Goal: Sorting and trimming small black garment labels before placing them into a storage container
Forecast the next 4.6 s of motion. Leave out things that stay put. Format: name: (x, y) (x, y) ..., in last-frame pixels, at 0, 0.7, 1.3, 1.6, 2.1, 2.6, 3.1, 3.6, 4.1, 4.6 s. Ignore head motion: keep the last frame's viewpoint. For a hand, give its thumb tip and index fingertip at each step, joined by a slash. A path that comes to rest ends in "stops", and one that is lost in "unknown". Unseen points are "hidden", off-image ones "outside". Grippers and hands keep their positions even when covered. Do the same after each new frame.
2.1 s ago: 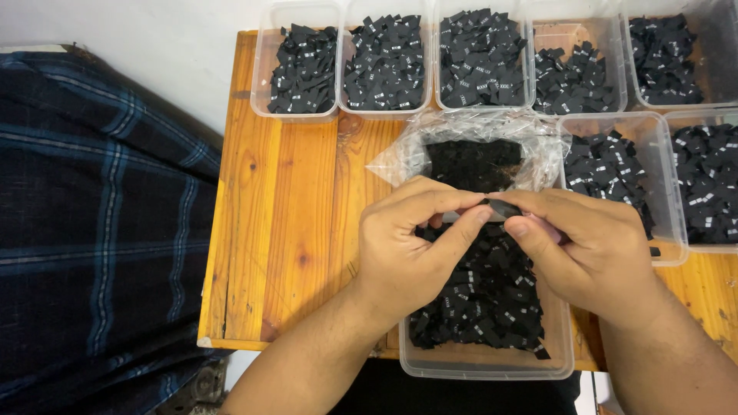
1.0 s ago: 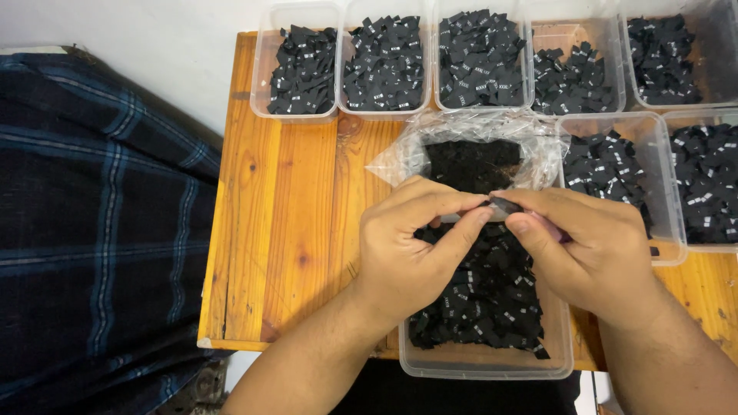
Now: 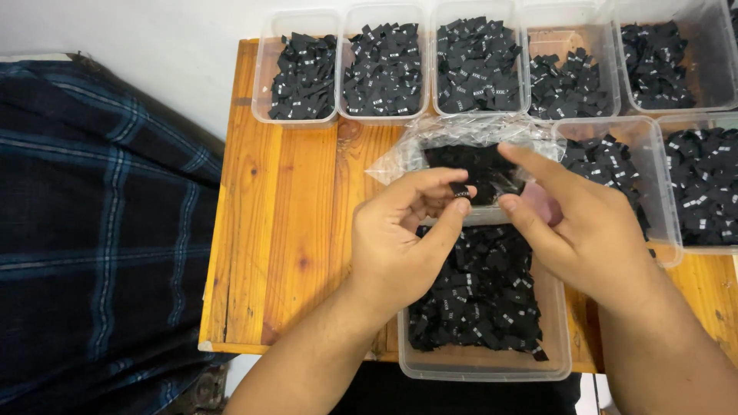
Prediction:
pink-handled thread snips: (534, 198) (548, 195) (572, 173) (579, 171) (570, 176) (572, 181) (560, 228) (541, 238) (538, 227) (541, 226)
small black garment label: (460, 190) (477, 203) hidden hidden hidden hidden hidden hidden hidden hidden
small black garment label: hidden hidden hidden hidden hidden hidden (492, 257) (488, 245) (485, 232) (488, 232)
left hand: (466, 204)/(465, 175) (465, 198)/(478, 197) (448, 97)/(471, 92) (465, 106)/(477, 94) (443, 253)/(455, 260) (482, 251)/(469, 263) (499, 267)/(494, 268) (482, 250)/(492, 254) (488, 242)/(484, 230) (488, 241)/(486, 231)
right hand: (510, 204)/(506, 147) (518, 193)/(517, 163) (542, 172)/(540, 143) (548, 168)/(550, 140) (540, 166)/(540, 144) (540, 175)/(538, 149) (514, 239)/(504, 223) (497, 244)/(495, 240) (499, 232)/(496, 237) (500, 232)/(499, 237)

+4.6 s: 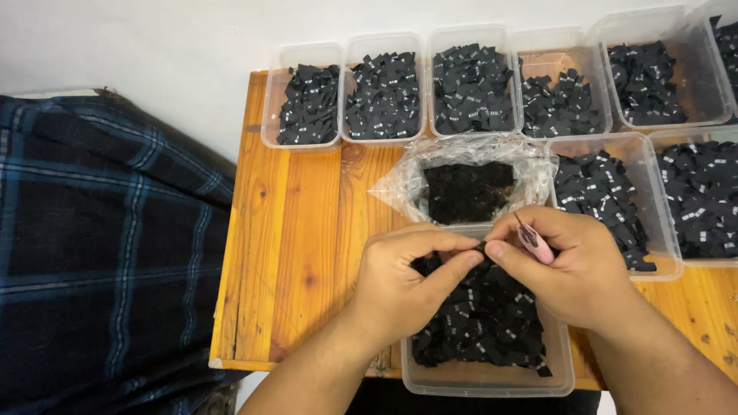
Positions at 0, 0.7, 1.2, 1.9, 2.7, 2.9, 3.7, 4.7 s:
pink-handled thread snips: (533, 240) (538, 240) (531, 247) (539, 246) (537, 245) (541, 241) (497, 255) (494, 255)
small black garment label: (481, 247) (476, 233) (480, 242) (486, 247) (489, 248) (486, 246) (466, 242) (463, 242)
left hand: (479, 255)/(478, 245) (465, 250)/(469, 216) (482, 255)/(488, 234) (480, 253)/(474, 245) (485, 258)/(485, 246) (475, 253)/(476, 244) (459, 247)/(461, 240) (458, 247)/(462, 240)
right hand: (494, 247)/(494, 251) (500, 245)/(493, 230) (493, 251)/(495, 253) (496, 250)/(495, 250) (502, 252)/(501, 260) (508, 246)/(504, 244) (492, 267)/(482, 251) (489, 267)/(479, 253)

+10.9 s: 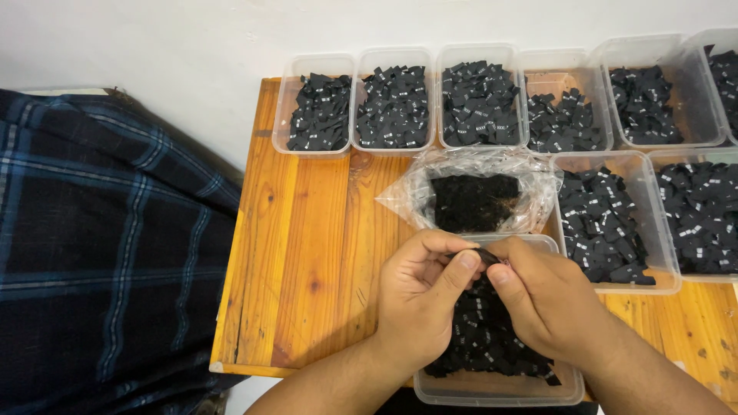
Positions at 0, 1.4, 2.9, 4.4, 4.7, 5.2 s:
pink-handled thread snips: (498, 261) (498, 261) (499, 260) (524, 260) (540, 252) (541, 258)
small black garment label: (476, 251) (477, 251) (478, 251) (491, 256) (488, 249) (491, 254)
left hand: (472, 257)/(472, 253) (473, 257)/(471, 253) (474, 258)/(475, 255) (482, 263)/(486, 253) (480, 260)/(482, 240) (488, 265)/(481, 256)
right hand: (497, 271)/(487, 263) (496, 269)/(487, 268) (497, 269)/(488, 266) (510, 268)/(506, 253) (512, 251)/(510, 244) (505, 257)/(504, 249)

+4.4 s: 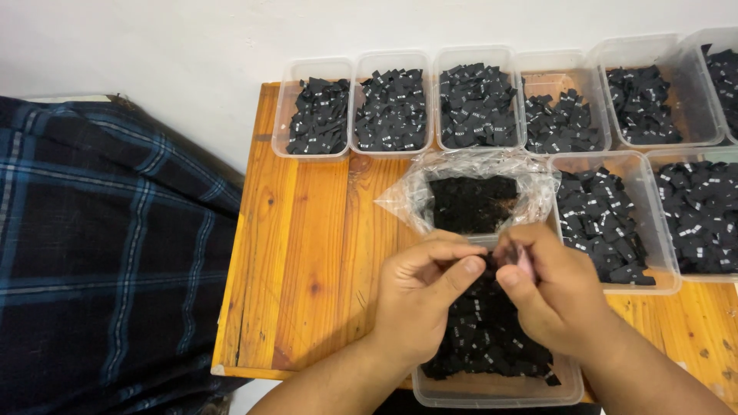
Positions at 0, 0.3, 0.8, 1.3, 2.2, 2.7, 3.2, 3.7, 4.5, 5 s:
pink-handled thread snips: (521, 261) (538, 252) (539, 259) (541, 259) (498, 256) (497, 260) (494, 264) stops
small black garment label: (488, 257) (485, 250) (488, 255) (486, 254) (457, 243) (464, 254) stops
left hand: (478, 264)/(482, 255) (477, 262)/(479, 241) (485, 266)/(478, 257) (485, 266)/(483, 250) (457, 249)/(458, 245) (463, 259)/(469, 248) (458, 262)/(463, 252) (461, 260)/(465, 257) stops
right hand: (507, 269)/(504, 254) (510, 252)/(508, 245) (503, 258)/(502, 250) (504, 253)/(501, 249) (492, 266)/(471, 248) (493, 269)/(471, 250) (491, 274)/(467, 252) (488, 272)/(464, 259) (486, 273)/(468, 265) (487, 273)/(470, 267)

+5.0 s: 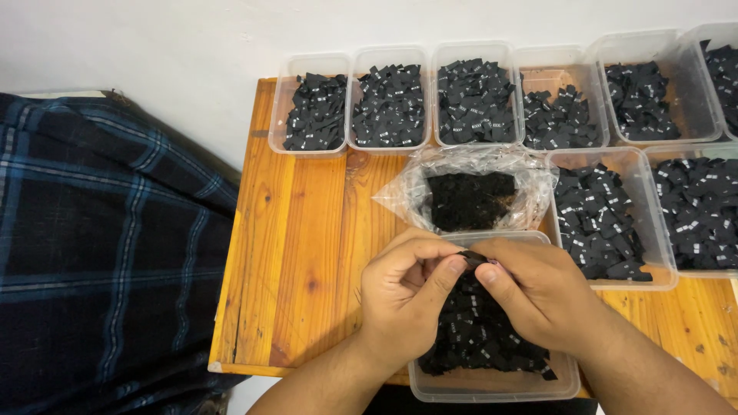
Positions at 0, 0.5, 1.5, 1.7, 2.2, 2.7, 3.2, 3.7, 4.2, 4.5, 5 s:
left hand: (459, 257)/(461, 257) (458, 258)/(460, 255) (459, 258)/(461, 258) (459, 258)/(459, 258) (458, 256)/(460, 256) (462, 259)/(464, 262) (463, 261)/(464, 263) (462, 260)/(465, 262) (468, 263)/(468, 268) (466, 265)/(467, 272) (463, 261)/(462, 268)
right hand: (484, 269)/(467, 264) (483, 268)/(467, 267) (483, 267)/(470, 266) (482, 269)/(471, 267) (490, 264)/(481, 270) (485, 271)/(475, 269) (485, 271)/(478, 271) (484, 270)/(480, 271) (483, 271)/(482, 276) (483, 270)/(484, 277) (479, 268)/(496, 283)

